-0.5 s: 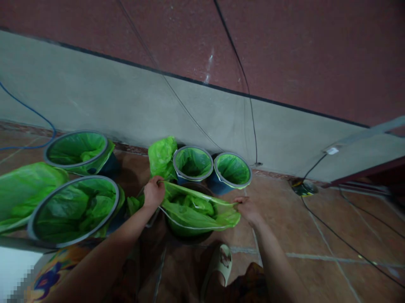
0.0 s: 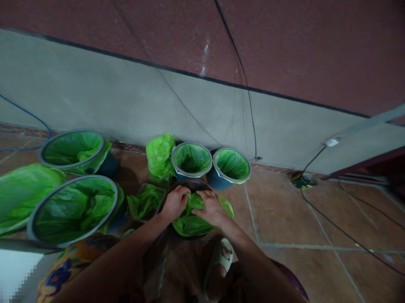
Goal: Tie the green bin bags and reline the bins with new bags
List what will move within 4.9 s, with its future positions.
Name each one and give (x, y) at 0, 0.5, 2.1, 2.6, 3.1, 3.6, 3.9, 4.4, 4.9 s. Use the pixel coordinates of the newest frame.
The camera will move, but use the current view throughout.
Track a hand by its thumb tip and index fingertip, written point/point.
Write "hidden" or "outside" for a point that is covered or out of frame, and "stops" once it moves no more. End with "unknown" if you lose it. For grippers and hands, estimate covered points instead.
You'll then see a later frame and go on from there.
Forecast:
green drawstring bin bag: (198, 215) (198, 214) (188, 207) (186, 205) (185, 208) (185, 210) (188, 212) (187, 209) (189, 207)
left hand: (185, 195)/(191, 195) (175, 200)/(179, 198) (161, 196)/(161, 195) (157, 197)/(156, 192) (169, 193)/(175, 185) (175, 194)/(182, 195) (180, 197)/(183, 202) (183, 195)/(183, 197) (188, 192)/(187, 197)
right hand: (194, 211)/(196, 193) (208, 193)/(203, 191) (219, 202)/(219, 201) (223, 194)/(221, 191) (191, 213)/(188, 208) (182, 205)/(183, 206) (181, 200)/(183, 201) (186, 190)/(187, 190) (189, 187)/(187, 184)

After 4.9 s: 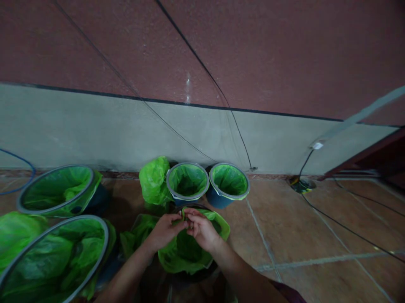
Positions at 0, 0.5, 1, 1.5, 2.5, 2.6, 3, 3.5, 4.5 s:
left hand: (187, 223)/(188, 228) (178, 211)/(178, 209) (178, 212)/(180, 209) (177, 211)/(179, 209) (208, 218)/(211, 220) (208, 220)/(210, 226) (212, 248)/(215, 258) (201, 219)/(203, 229) (198, 221)/(203, 223)
right hand: (188, 217)/(186, 213) (199, 225)/(196, 223) (215, 272)/(202, 255) (202, 247)/(202, 251) (209, 208)/(206, 212) (212, 205)/(210, 207) (208, 204)/(204, 198) (202, 219)/(203, 225) (200, 229)/(198, 223)

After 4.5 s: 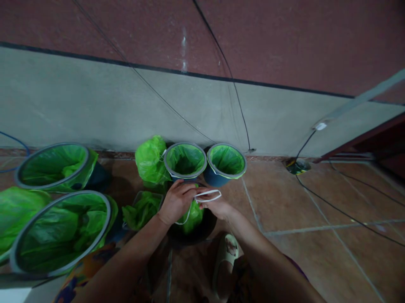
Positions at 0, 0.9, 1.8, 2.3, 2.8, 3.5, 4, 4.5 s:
left hand: (194, 195)/(198, 197) (189, 187)/(189, 195) (193, 190)/(197, 191) (189, 186)/(189, 194) (186, 197)/(192, 190) (187, 196)/(188, 201) (186, 214)/(187, 194) (194, 213)/(195, 202)
right hand: (195, 202)/(193, 196) (202, 187)/(201, 193) (188, 203)/(189, 191) (191, 198)/(186, 194) (191, 202)/(191, 205) (195, 199)/(195, 197) (197, 213)/(193, 190) unknown

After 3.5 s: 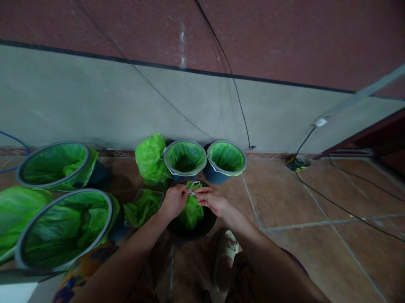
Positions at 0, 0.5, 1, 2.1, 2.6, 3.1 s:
left hand: (187, 193)/(189, 198) (187, 210)/(188, 191) (195, 210)/(196, 198) (188, 199)/(194, 191) (184, 196)/(184, 187) (188, 203)/(194, 189)
right hand: (195, 196)/(196, 194) (198, 210)/(194, 187) unknown

